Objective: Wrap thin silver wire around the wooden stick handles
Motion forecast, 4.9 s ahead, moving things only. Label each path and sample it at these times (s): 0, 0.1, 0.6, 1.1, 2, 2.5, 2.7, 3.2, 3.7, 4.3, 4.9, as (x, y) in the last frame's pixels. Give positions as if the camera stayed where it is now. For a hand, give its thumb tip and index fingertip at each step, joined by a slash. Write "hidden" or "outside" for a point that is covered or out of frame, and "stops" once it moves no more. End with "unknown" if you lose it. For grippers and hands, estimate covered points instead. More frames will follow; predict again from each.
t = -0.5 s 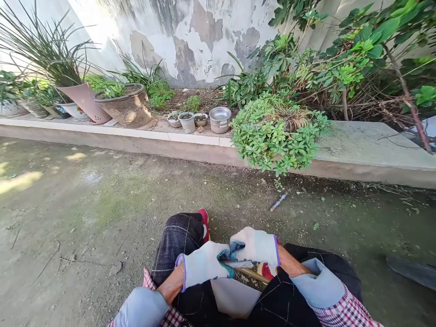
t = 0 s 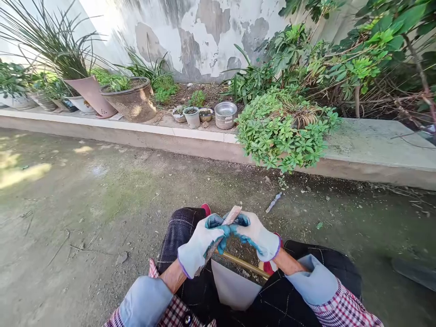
short wooden stick: (219, 238) (219, 240) (222, 238) (222, 221) (228, 230) (213, 228) (213, 228) (215, 226) (215, 225) (213, 221) (228, 246)
left hand: (232, 229)/(222, 229) (233, 229)/(225, 231) (231, 230)/(235, 243) (229, 224)/(225, 228) (232, 238)/(234, 240) (212, 222)/(222, 236) (211, 223)/(223, 235) (214, 222)/(224, 229) (213, 224)/(224, 230) (216, 218)/(220, 223) (222, 243)/(221, 242)
right hand: (229, 232)/(230, 226) (230, 230)/(231, 227) (231, 227)/(233, 226) (235, 223)/(233, 223) (252, 205)/(244, 192) (231, 224)/(224, 212) (234, 218)/(230, 216) (239, 221)/(234, 219) (239, 218)/(236, 217) (234, 226)/(231, 227) (235, 231)/(231, 231)

